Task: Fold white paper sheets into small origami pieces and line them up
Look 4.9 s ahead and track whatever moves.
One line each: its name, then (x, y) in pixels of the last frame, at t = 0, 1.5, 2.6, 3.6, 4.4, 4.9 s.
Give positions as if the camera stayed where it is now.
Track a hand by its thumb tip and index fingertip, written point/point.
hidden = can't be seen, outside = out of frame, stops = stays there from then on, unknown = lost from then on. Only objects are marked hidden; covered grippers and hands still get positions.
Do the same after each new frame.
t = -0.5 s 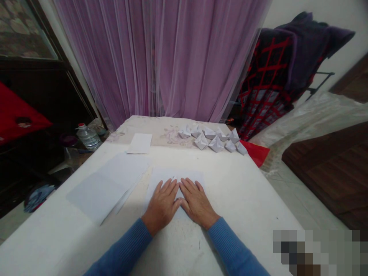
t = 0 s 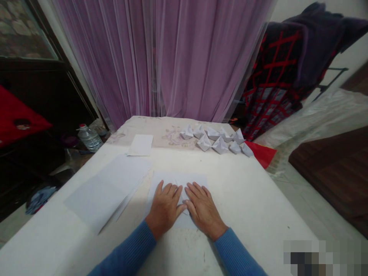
left hand: (186, 203)/(183, 188) (179, 199)/(182, 185) (174, 193)/(180, 184) (180, 207)/(181, 184) (187, 214)/(181, 197) (180, 208)/(182, 195)
right hand: (187, 201)/(184, 189) (194, 201)/(193, 185) (189, 221)/(182, 206) (186, 216)/(185, 196) (194, 205)/(191, 197) (190, 199)/(184, 186)

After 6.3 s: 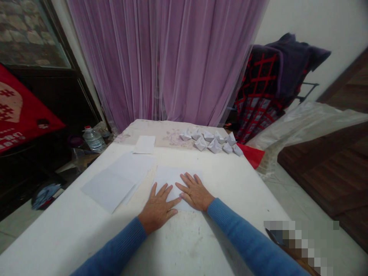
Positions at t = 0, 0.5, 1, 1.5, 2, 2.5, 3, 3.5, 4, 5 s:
folded white origami paper: (177, 190) (175, 189) (180, 187) (185, 187) (183, 186) (180, 185) (185, 186) (185, 188) (183, 187) (182, 182)
left hand: (176, 212)/(181, 199) (168, 191)/(171, 191) (174, 184)/(176, 184) (183, 186)/(185, 177) (177, 192)/(179, 179) (167, 199)/(170, 186) (180, 195)/(183, 181) (180, 189)/(185, 180) (173, 206)/(180, 197) (178, 195)/(178, 186)
right hand: (181, 195)/(176, 184) (181, 206)/(175, 193) (179, 219)/(174, 198) (179, 224)/(174, 201) (179, 225)/(175, 201) (180, 224)/(174, 202) (180, 224)/(174, 202) (180, 222)/(175, 203) (182, 223)/(175, 211) (185, 179)/(186, 184)

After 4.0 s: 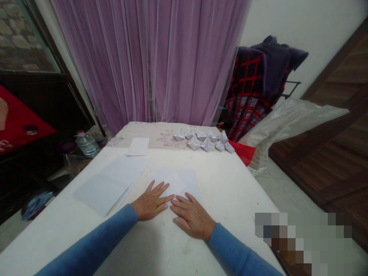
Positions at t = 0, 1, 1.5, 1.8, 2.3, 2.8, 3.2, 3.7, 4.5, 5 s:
left hand: (167, 206)/(174, 197) (171, 195)/(172, 186) (171, 182)/(169, 182) (170, 185)/(166, 176) (168, 187)/(166, 180) (170, 184)/(169, 179) (168, 184)/(165, 184) (164, 184)/(164, 186) (165, 183)/(166, 184) (164, 183)/(167, 183)
right hand: (175, 222)/(169, 211) (178, 179)/(179, 184) (183, 179)/(186, 181) (184, 178)/(186, 181) (179, 173)/(176, 172) (184, 177)/(180, 176) (186, 183)/(184, 181) stops

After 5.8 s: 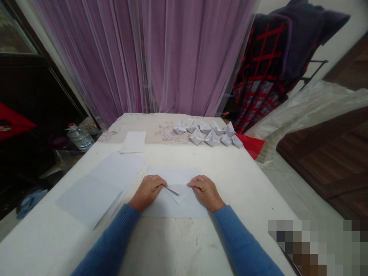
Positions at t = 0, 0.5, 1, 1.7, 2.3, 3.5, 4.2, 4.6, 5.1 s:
left hand: (162, 185)/(166, 187) (162, 186)/(166, 187) (161, 186)/(165, 188) (160, 188)/(165, 190) (163, 188)/(166, 186) (175, 203)/(177, 187) (172, 206)/(180, 194) (172, 204)/(178, 192) (172, 205)/(178, 190)
right hand: (193, 184)/(187, 187) (191, 186)/(187, 187) (192, 187)/(186, 192) (195, 191)/(187, 192) (186, 189)/(189, 191) (188, 188)/(188, 190) (189, 188)/(189, 191) (184, 195)/(179, 194) (183, 197)/(178, 194)

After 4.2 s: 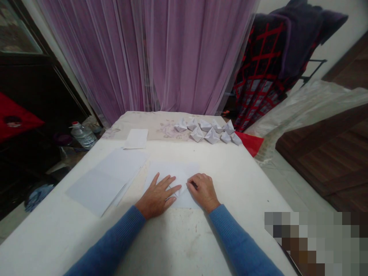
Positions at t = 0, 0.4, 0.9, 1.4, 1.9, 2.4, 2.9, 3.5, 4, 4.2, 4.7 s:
left hand: (173, 198)/(180, 188) (173, 196)/(179, 185) (173, 197)/(179, 184) (174, 196)/(179, 183) (164, 192)/(168, 180) (176, 195)/(176, 183) (180, 196)/(184, 184) (173, 197)/(180, 189) (171, 204)/(177, 196) (171, 204)/(178, 195) (169, 189)/(173, 185)
right hand: (189, 182)/(189, 185) (184, 188)/(180, 187) (183, 190)/(179, 187) (178, 195)/(177, 183) (184, 194)/(187, 182) (189, 193)/(189, 182) (189, 193)/(190, 182) (182, 196)/(180, 183) (187, 198)/(186, 184) (183, 197)/(178, 185) (177, 190)/(175, 178)

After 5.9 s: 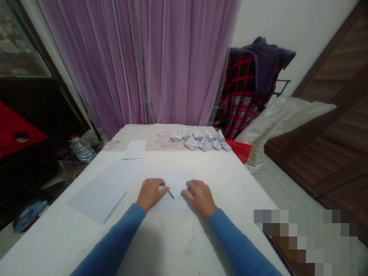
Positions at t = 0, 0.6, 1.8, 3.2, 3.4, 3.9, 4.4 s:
left hand: (168, 186)/(165, 186) (168, 190)/(165, 181) (171, 202)/(170, 192) (167, 195)/(170, 197) (167, 193)/(166, 197) (165, 189)/(162, 194) (164, 190)/(162, 195)
right hand: (184, 190)/(186, 185) (182, 193)/(185, 182) (187, 195)/(182, 188) (187, 191)/(183, 187) (187, 188)/(184, 186) (186, 183)/(186, 186) (184, 183)/(186, 186)

